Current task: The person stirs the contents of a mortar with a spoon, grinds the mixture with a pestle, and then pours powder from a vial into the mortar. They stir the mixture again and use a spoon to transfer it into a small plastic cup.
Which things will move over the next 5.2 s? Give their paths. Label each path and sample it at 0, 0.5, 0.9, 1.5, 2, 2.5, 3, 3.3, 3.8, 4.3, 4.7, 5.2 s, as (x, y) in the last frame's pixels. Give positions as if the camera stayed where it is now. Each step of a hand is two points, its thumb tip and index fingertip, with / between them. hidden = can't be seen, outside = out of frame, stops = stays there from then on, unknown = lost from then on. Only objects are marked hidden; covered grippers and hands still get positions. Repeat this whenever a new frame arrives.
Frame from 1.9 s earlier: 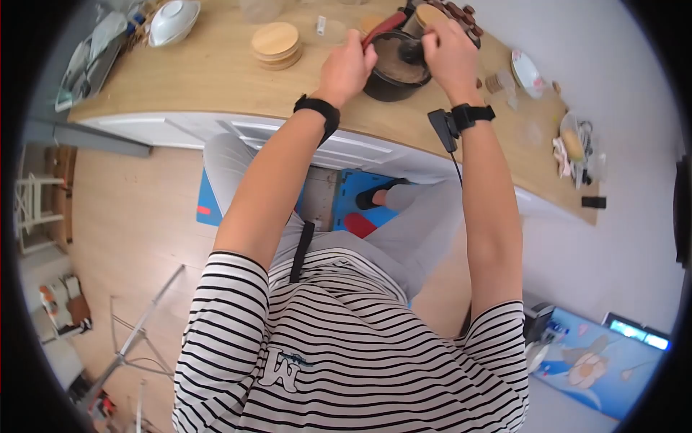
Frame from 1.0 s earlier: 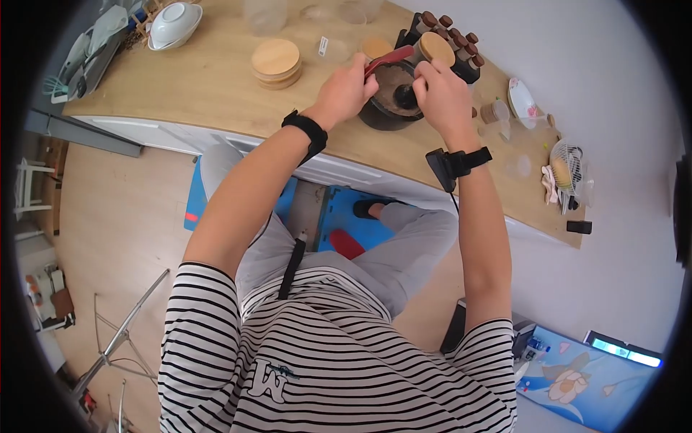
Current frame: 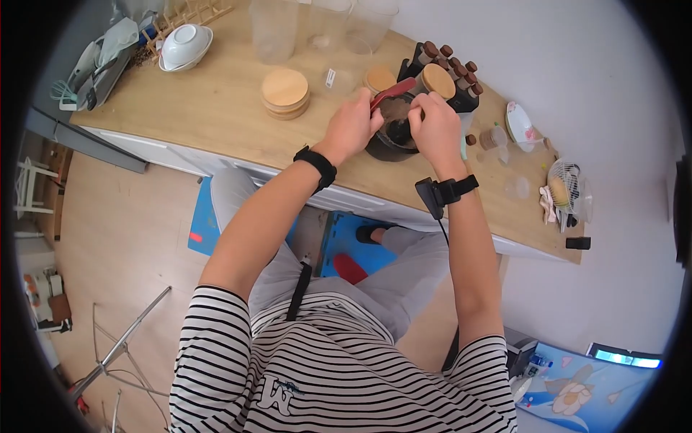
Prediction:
black stone pestle: (403, 129) (391, 124) (393, 116) (393, 114) (392, 108) (404, 105) (426, 116) (402, 129) (398, 130) (402, 123) (403, 123) (398, 109)
right hand: (414, 108)/(418, 107) (399, 113)/(403, 109) (405, 101)/(406, 102) (406, 101)/(408, 101) (407, 95)/(409, 95) (415, 98)/(419, 96) (439, 96)/(439, 97) (409, 115)/(414, 112) (408, 113)/(410, 113) (420, 106)/(422, 106) (412, 113)/(419, 111) (409, 100)/(415, 97)

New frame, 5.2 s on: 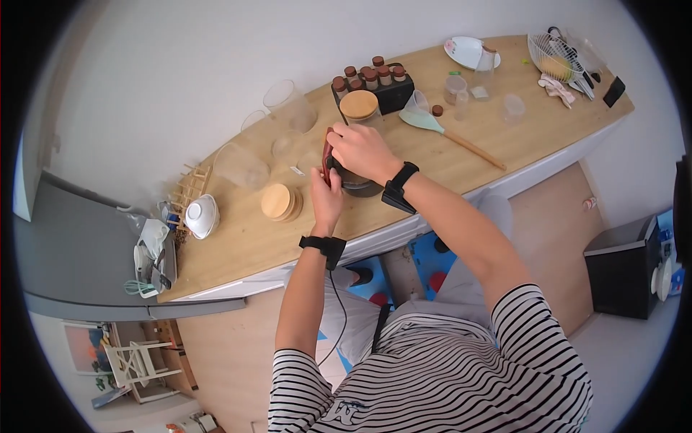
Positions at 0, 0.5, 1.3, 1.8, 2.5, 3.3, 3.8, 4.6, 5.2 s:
black stone pestle: (335, 162) (339, 151) (359, 166) (359, 166) (363, 164) hidden hidden hidden (359, 161)
right hand: (337, 148)/(338, 143) (346, 138)/(347, 135) (358, 153)/(360, 148) (360, 149)/(362, 146) (355, 143)/(358, 141) (339, 155)/(340, 151) (339, 150)/(341, 147) (342, 153)/(343, 149) (353, 144)/(352, 143)

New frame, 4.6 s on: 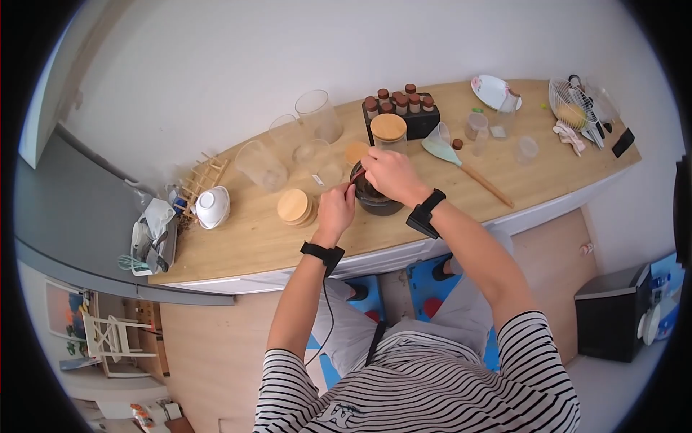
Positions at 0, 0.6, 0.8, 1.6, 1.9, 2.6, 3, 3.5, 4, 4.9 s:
black stone pestle: hidden (384, 180) (368, 189) (376, 185) (377, 178) (379, 180) (364, 173) (374, 169) (385, 168) (370, 187)
left hand: (353, 185)/(351, 190) (352, 186)/(350, 195) (352, 187)/(349, 194) (353, 188)/(351, 197) (354, 186)/(351, 196) (351, 185)/(350, 188) (340, 185)/(334, 190) (341, 192)/(339, 196) stops
right hand: (368, 170)/(370, 167) (381, 163)/(380, 162) (370, 175)/(368, 173) (381, 171)/(380, 169) (379, 162)/(378, 160) (383, 170)/(382, 165) (367, 165)/(364, 158) (375, 153)/(375, 152) (385, 150)/(385, 150) (370, 174)/(368, 170)

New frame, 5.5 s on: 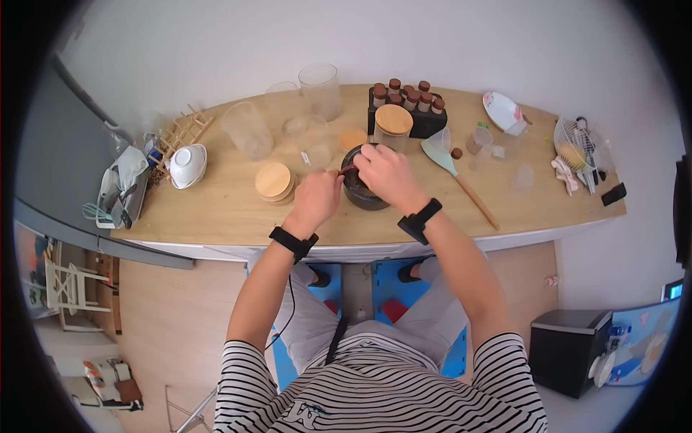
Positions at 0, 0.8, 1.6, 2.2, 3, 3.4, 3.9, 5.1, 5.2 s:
red silicone spatula: (347, 169) (352, 164) (354, 166) (362, 158) (377, 164) (373, 174) (359, 174) (341, 170) (341, 169)
black stone pestle: (360, 178) (375, 172) (378, 174) (391, 163) (404, 152) (403, 153) (392, 165) hidden hidden
left hand: (341, 179)/(334, 182) (338, 176)/(335, 176) (341, 177)/(337, 179) (352, 171)/(346, 171) (368, 171)/(367, 165) (363, 181)/(364, 176) (346, 179)/(346, 174) (330, 176)/(329, 176) (330, 176)/(327, 177)
right hand: (363, 169)/(365, 166) (376, 160)/(379, 155) (380, 157)/(383, 153) (402, 146)/(401, 145) (417, 130)/(416, 131) (415, 133)/(415, 134) (400, 148)/(402, 146) (363, 172)/(367, 171) (364, 167)/(366, 166)

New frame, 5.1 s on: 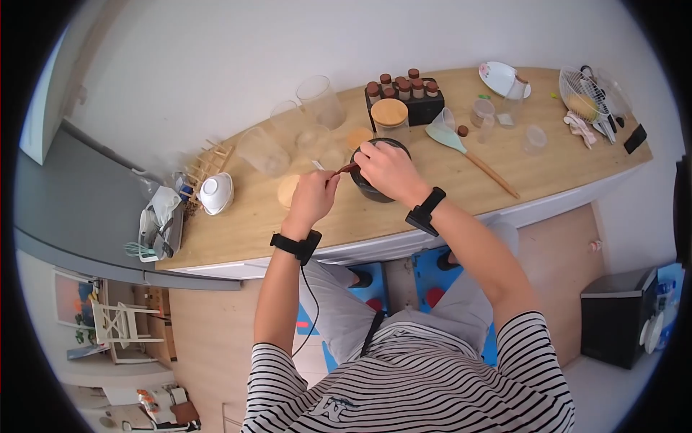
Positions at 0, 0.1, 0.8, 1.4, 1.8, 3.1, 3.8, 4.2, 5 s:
black stone pestle: hidden hidden (377, 161) (369, 153) (367, 177) (378, 162) (362, 186) (364, 180) (381, 165)
left hand: (336, 177)/(336, 177) (336, 177)/(335, 178) (338, 182)/(337, 183) (335, 186)/(335, 185) (343, 181)/(342, 186) (352, 181)/(350, 185) stops
right hand: (364, 167)/(367, 165) (365, 162)/(367, 161) (378, 147)/(377, 144) (368, 140)/(369, 136) (367, 161)/(367, 160) (377, 144)/(378, 142) (359, 176)/(358, 171) (366, 169)/(369, 166) (378, 142)/(381, 141)

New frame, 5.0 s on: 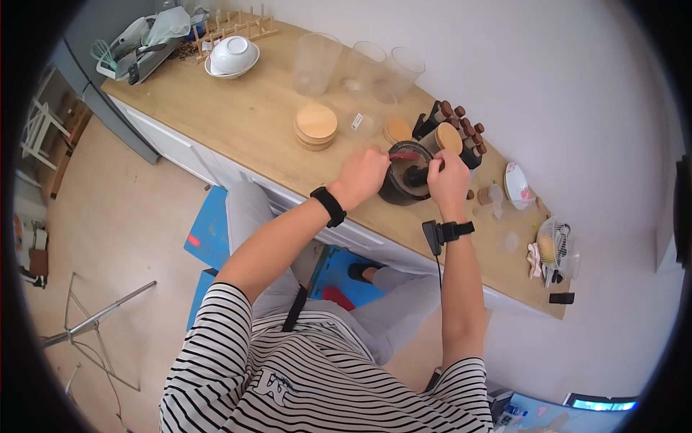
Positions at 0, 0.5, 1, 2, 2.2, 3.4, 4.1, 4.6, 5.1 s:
red silicone spatula: (400, 156) (400, 152) (410, 173) (407, 154) (413, 155) (410, 164) (406, 146) (405, 159) (398, 157)
black stone pestle: (421, 174) (413, 173) (448, 176) (423, 179) (418, 180) hidden hidden hidden hidden
left hand: (387, 165)/(379, 163) (386, 161)/(379, 162) (400, 171)/(390, 169) (400, 155)/(393, 151) (403, 153)/(392, 149) (403, 148)/(401, 145) (397, 143)/(399, 136) (390, 153)/(384, 147) (382, 161)/(369, 162)
right hand: (437, 158)/(438, 158) (430, 159)/(430, 159) (466, 165)/(467, 165) (425, 160)/(429, 161) (427, 163)/(434, 161) (431, 156)/(432, 156) (418, 161)/(422, 163) (428, 169)/(432, 170) (421, 155)/(426, 155)

